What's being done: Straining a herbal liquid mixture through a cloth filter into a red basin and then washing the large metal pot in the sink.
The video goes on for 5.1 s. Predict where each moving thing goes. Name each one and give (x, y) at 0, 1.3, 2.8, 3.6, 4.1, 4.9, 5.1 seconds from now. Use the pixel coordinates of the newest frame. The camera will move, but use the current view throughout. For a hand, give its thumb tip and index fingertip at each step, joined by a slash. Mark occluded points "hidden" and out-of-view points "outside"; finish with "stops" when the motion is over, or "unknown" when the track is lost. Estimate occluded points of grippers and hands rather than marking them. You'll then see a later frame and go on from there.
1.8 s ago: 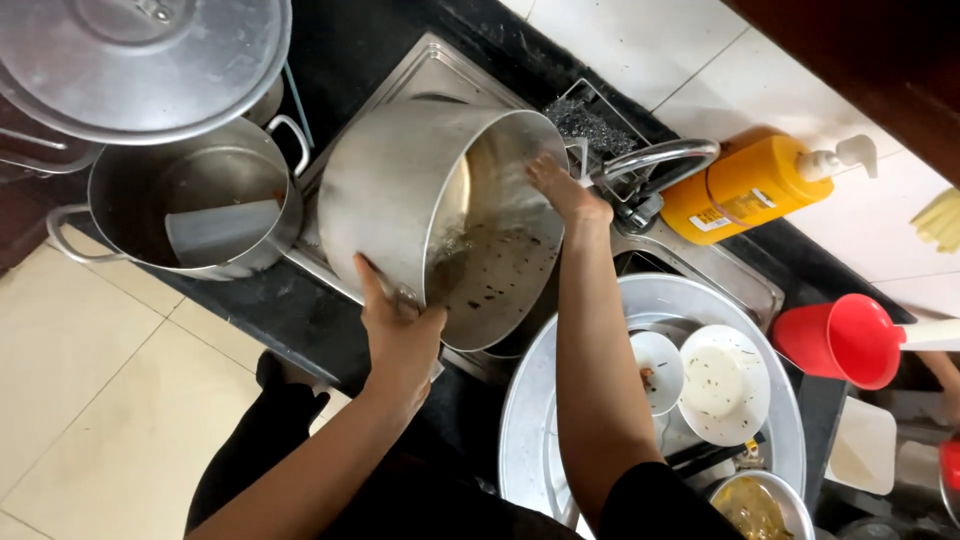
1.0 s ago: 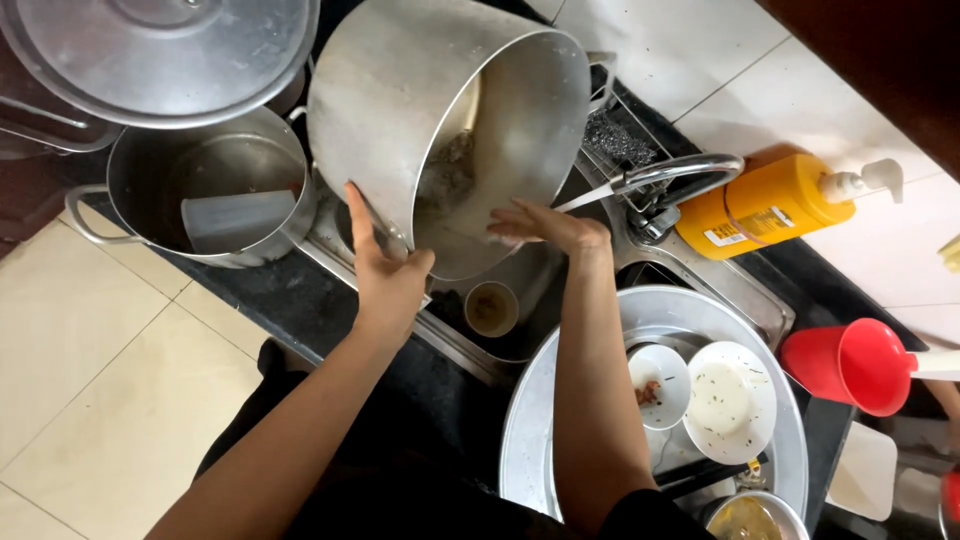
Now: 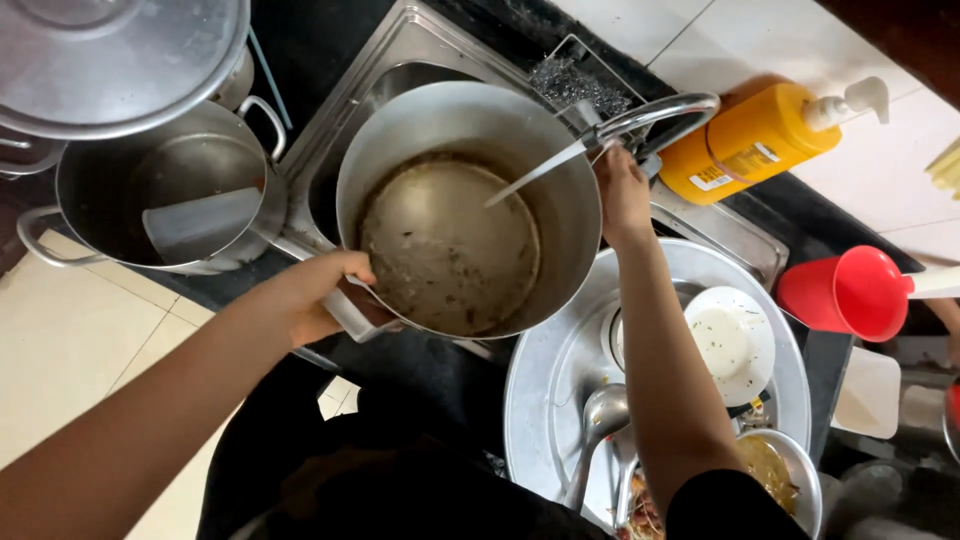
large aluminium pot: (468, 210) (468, 249) (452, 196) (447, 214) (444, 193) (406, 149) (416, 139)
left hand: (369, 273)/(386, 271) (337, 156)/(322, 164) (305, 194)/(290, 178) (353, 267)/(360, 279) (356, 261)/(359, 262) (379, 258)/(307, 211) (416, 269)/(350, 205)
right hand: (618, 140)/(594, 151) (632, 222)/(623, 241) (587, 238)/(594, 233) (567, 217)/(593, 187) (553, 183)/(570, 147) (398, 277)/(445, 265) (377, 260)/(398, 219)

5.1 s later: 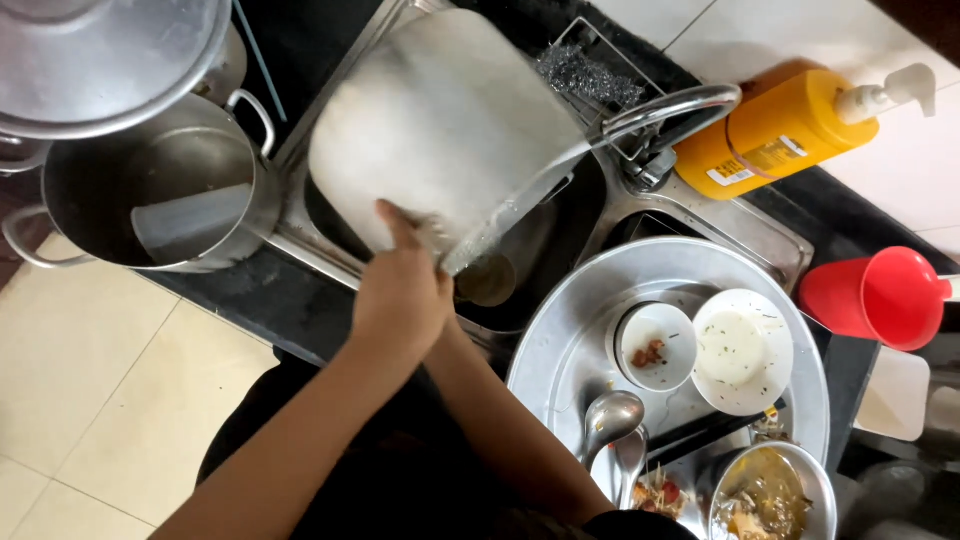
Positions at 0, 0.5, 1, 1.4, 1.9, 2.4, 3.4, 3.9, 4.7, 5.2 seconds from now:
large aluminium pot: (442, 138) (433, 127) (402, 86) (425, 150) (461, 175) (454, 163) (453, 164) (456, 164) (414, 145) (407, 153)
chrome faucet lever: (654, 168) (654, 168) (654, 168) (654, 168) (654, 168) (654, 168) (654, 168) (654, 168) (669, 152) (670, 160)
left hand: (442, 276)/(376, 208) (462, 273)/(391, 187) (445, 242)/(352, 161) (391, 231)/(398, 224) (386, 243)/(401, 245) (397, 237)/(411, 243) (403, 236)/(419, 246) (403, 240)/(419, 248) (383, 253)/(370, 216) (360, 259)/(332, 214)
right hand: (399, 261)/(421, 219) (363, 245)/(393, 204) (414, 193)/(380, 182) (477, 288)/(483, 255) (557, 121)/(519, 123) (485, 112)/(465, 125) (485, 121)/(455, 139) (506, 155)/(491, 150) (673, 167)/(671, 155) (667, 179)/(667, 176)

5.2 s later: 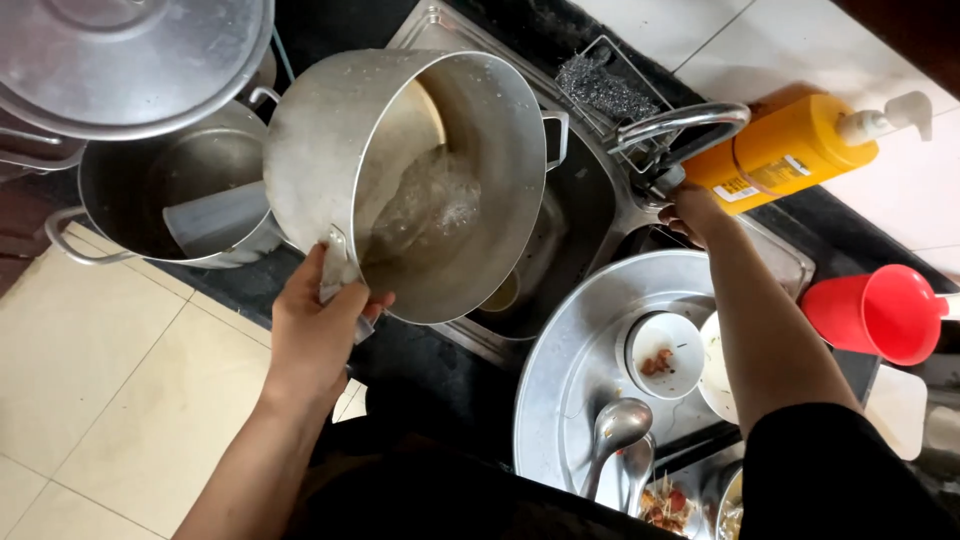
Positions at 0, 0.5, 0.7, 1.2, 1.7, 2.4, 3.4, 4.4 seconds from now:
large aluminium pot: (408, 183) (410, 185) (418, 182) (436, 160) (457, 133) (443, 145) hidden outside
chrome faucet lever: (667, 181) (643, 198) (643, 198) (643, 198) (643, 198) (643, 198) hidden hidden
left hand: (361, 287)/(334, 241) (380, 295)/(372, 257) (406, 305)/(365, 261) (481, 350)/(418, 273) (477, 339)/(443, 259) (436, 398)/(348, 308) unknown
right hand: (665, 199)/(665, 196) (413, 214)/(418, 170) (348, 181)/(359, 150) (506, 206)/(501, 196) (562, 187)/(537, 144) (473, 232)/(443, 188) outside unknown

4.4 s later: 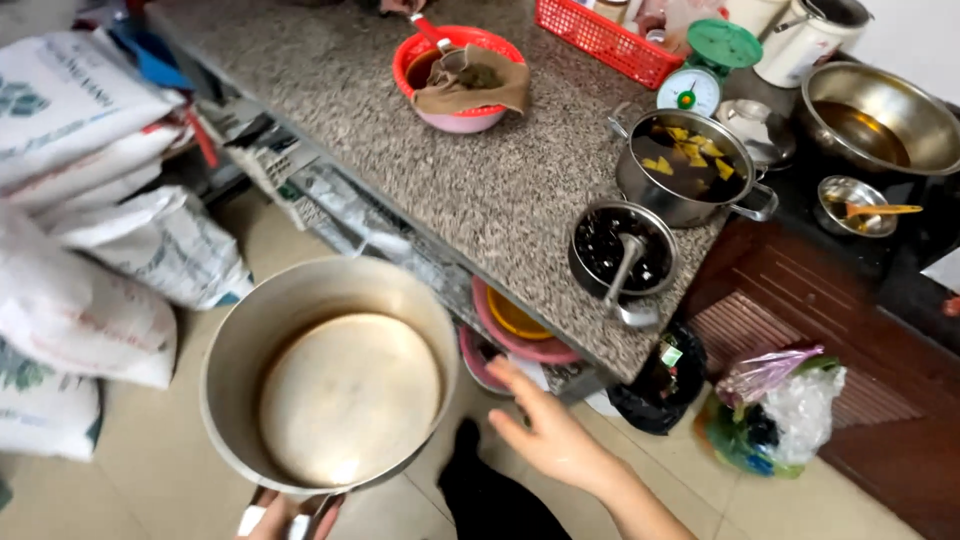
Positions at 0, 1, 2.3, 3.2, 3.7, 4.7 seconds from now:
large aluminium pot: (330, 375) (521, 161) (555, 105) stops
red-handled strainer lined with brown cloth and herbs: (468, 78) (468, 78) (475, 60) (484, 64) (491, 60) (481, 51)
left hand: (311, 520)/(312, 491) (423, 176)/(430, 203) (425, 71)/(438, 66) (424, 61)/(441, 50) (435, 61)/(445, 54) (424, 65)/(434, 58)
right hand: (492, 422)/(489, 369) (572, 152)/(592, 130) (525, 132)/(522, 125) (537, 155)/(534, 148) (528, 151)/(525, 141) (607, 169)/(638, 164)

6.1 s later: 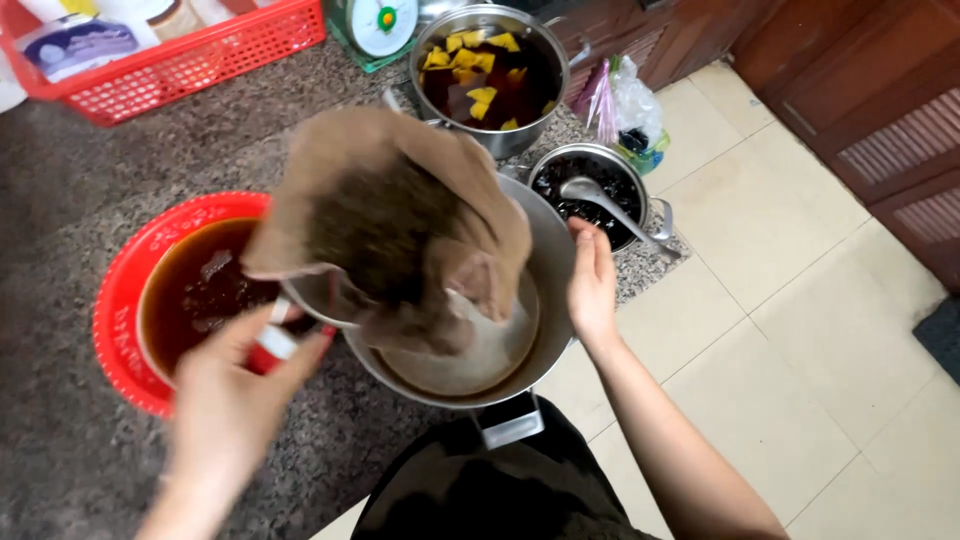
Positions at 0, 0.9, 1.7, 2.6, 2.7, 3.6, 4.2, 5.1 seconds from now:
red-handled strainer lined with brown cloth and herbs: (387, 228) (461, 237) (450, 274) (364, 243) (285, 259) (3, 431) outside outside
left hand: (319, 349)/(298, 309) (423, 329)/(394, 295) (412, 314)/(397, 317) (301, 325)/(326, 353) (212, 364)/(246, 383) outside outside/(34, 525) outside
right hand: (586, 233)/(570, 224) (550, 245)/(554, 236) (516, 211)/(516, 196) (568, 192)/(562, 181) (533, 194)/(528, 188) (167, 429)/(141, 361) (22, 396)/(26, 371) (192, 361)/(184, 345)

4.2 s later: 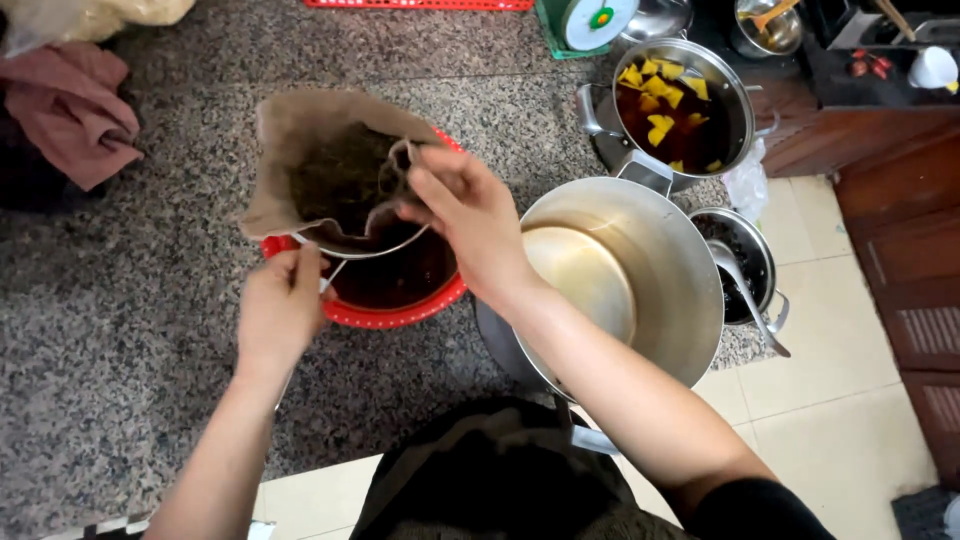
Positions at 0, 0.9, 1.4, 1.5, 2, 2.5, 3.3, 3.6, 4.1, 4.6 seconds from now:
red-handled strainer lined with brown cloth and herbs: (345, 172) (325, 146) (338, 164) (350, 166) (349, 177) (365, 178) (346, 198) (343, 206) (363, 198) (386, 180)
left hand: (312, 247)/(328, 273) (284, 236)/(300, 265) (263, 244)/(282, 256) (275, 244)/(294, 259) (279, 254)/(295, 269) (295, 249)/(311, 263) (309, 276)/(324, 298) (319, 287)/(333, 309) (325, 281)/(339, 301) (317, 260)/(323, 282)
right hand: (426, 179)/(425, 162) (554, 227)/(545, 211) (597, 305)/(595, 301) (591, 300)/(578, 302) (577, 318)/(576, 318) (570, 325)/(567, 320) unknown

